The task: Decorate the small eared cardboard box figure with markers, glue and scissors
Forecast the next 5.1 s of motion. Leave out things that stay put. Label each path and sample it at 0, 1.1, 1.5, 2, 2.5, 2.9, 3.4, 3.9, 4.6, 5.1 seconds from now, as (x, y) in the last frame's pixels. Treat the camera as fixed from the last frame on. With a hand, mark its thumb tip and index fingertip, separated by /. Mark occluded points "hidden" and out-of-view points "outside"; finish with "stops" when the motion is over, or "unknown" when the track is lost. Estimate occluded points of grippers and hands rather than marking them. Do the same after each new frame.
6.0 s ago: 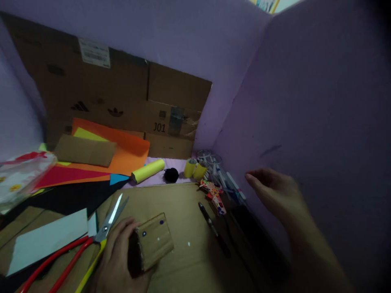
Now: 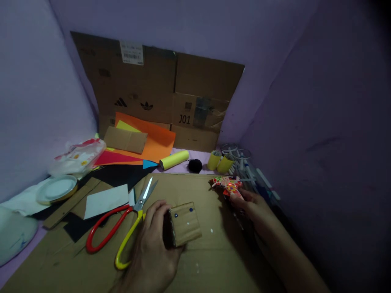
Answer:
small eared cardboard box figure: (184, 224) (186, 227) (186, 228) (186, 227) (186, 227) (186, 227) (185, 226) (190, 232) (191, 233) (192, 235)
left hand: (174, 235)/(170, 207) (173, 237)/(173, 210) (169, 235)/(173, 210) (169, 237)/(173, 210) (170, 238)/(173, 211) (169, 239)/(172, 211) (171, 235)/(171, 210) (168, 238)/(177, 215) (170, 239)/(178, 214) (169, 244)/(179, 216)
right hand: (228, 194)/(227, 194) (207, 237)/(192, 237) (205, 235)/(191, 240) (212, 230)/(204, 234) (210, 230)/(192, 233) (210, 232)/(209, 240) (203, 235)/(202, 225) (196, 235)/(202, 210) (204, 223)/(205, 210) (202, 220)/(204, 220)

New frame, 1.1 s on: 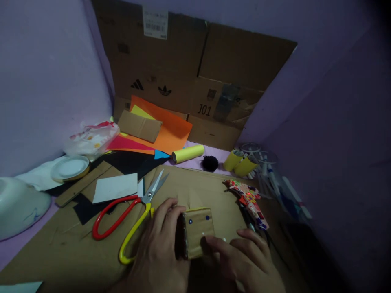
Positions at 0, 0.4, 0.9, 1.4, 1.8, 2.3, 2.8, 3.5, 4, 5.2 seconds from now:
small eared cardboard box figure: (199, 233) (198, 234) (198, 234) (198, 233) (198, 233) (197, 232) (204, 241) (205, 243) stops
left hand: (182, 239)/(185, 210) (178, 237)/(185, 211) (178, 239)/(185, 211) (179, 241)/(185, 212) (178, 241)/(184, 211) (181, 237)/(183, 211) (177, 241)/(190, 218) (179, 243)/(192, 218) (178, 248)/(193, 220) (178, 245)/(189, 219)
right hand: (224, 251)/(206, 247) (221, 248)/(205, 251) (231, 244)/(222, 248) (230, 244)/(207, 244) (228, 246)/(229, 258) (219, 247)/(220, 237) (212, 247)/(219, 216) (224, 236)/(222, 218) (221, 231)/(221, 229) (248, 237)/(230, 239)

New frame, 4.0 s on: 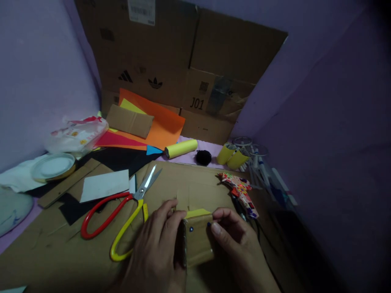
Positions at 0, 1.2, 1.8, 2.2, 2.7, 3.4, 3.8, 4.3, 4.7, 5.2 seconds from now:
small eared cardboard box figure: (198, 238) (198, 238) (192, 230) (193, 232) (199, 239) (199, 241) (193, 229) (193, 228) (193, 228) (195, 232)
left hand: (171, 242)/(185, 213) (171, 239)/(181, 213) (170, 236)/(177, 207) (170, 236)/(178, 209) (171, 241)/(184, 214) (170, 241)/(183, 215) (175, 237)/(178, 207) (175, 235)/(177, 205) (175, 236)/(177, 205) (173, 240)/(181, 211)
right hand: (212, 223)/(213, 220) (238, 227)/(221, 230) (210, 250)/(211, 231) (206, 243)/(212, 236) (214, 232)/(217, 229) (217, 226)/(216, 231) (227, 249)/(236, 242) (219, 253)/(230, 255) (221, 250)/(234, 252) (219, 252)/(221, 251)

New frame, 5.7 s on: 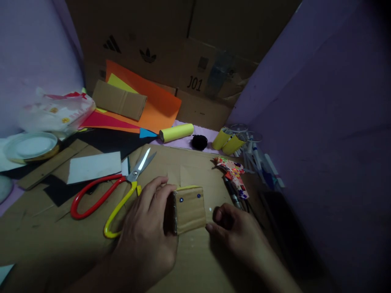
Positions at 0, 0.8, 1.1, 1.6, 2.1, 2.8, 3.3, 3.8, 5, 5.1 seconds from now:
small eared cardboard box figure: (189, 210) (190, 211) (191, 211) (196, 220) (196, 222) (195, 221) (192, 218) (192, 229) stops
left hand: (166, 219)/(175, 190) (166, 221)/(176, 191) (167, 220)/(176, 191) (168, 228)/(182, 197) (169, 226)/(184, 198) (170, 224)/(182, 197) (171, 225)/(178, 195) (184, 228)/(174, 189) (205, 215)/(190, 192) (201, 212)/(188, 191)
right hand: (210, 224)/(218, 226) (209, 223)/(215, 224) (210, 223)/(218, 223) (216, 211)/(215, 204) (206, 206)/(210, 202) (213, 201)/(208, 203) (207, 255)/(209, 186) (180, 264)/(195, 202) stops

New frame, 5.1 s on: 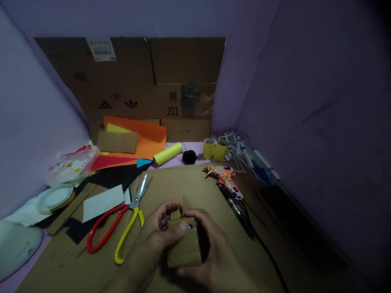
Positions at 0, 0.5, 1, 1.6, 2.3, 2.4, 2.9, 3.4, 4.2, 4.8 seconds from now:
small eared cardboard box figure: (185, 242) (189, 228) (192, 233) (192, 234) (191, 237) (191, 237) (191, 231) (196, 235) (195, 221) (189, 228)
left hand: (187, 222)/(179, 206) (193, 254)/(182, 204) (186, 245)/(186, 208) (181, 244)/(186, 211) (180, 243)/(190, 217) (181, 244)/(192, 218) (191, 254)/(180, 213) (193, 250)/(188, 215) (181, 246)/(178, 199) (181, 221)/(178, 205)
right hand: (175, 275)/(183, 216) (186, 257)/(190, 203) (204, 218)/(202, 215) (206, 216)/(202, 220) (208, 218)/(206, 225) (207, 220)/(207, 226) (204, 213)/(207, 215) (202, 218)/(207, 217) (188, 243)/(194, 203) (189, 240)/(191, 208)

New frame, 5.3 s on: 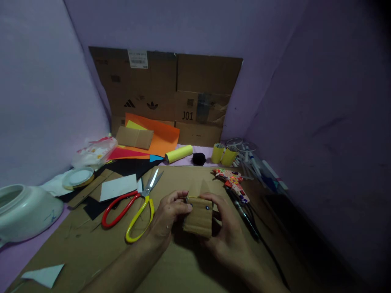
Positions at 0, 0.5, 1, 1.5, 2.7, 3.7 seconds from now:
small eared cardboard box figure: (199, 216) (199, 215) (202, 211) (197, 208) (197, 200) (182, 192)
left hand: (193, 207)/(190, 195) (195, 204)/(191, 195) (198, 225)/(188, 186) (199, 221)/(183, 183) (201, 211)/(188, 182) (185, 195)/(178, 180)
right hand: (198, 229)/(201, 200) (197, 230)/(202, 199) (194, 232)/(202, 194) (214, 201)/(210, 198) (215, 199)/(213, 194) (323, 184)/(338, 176)

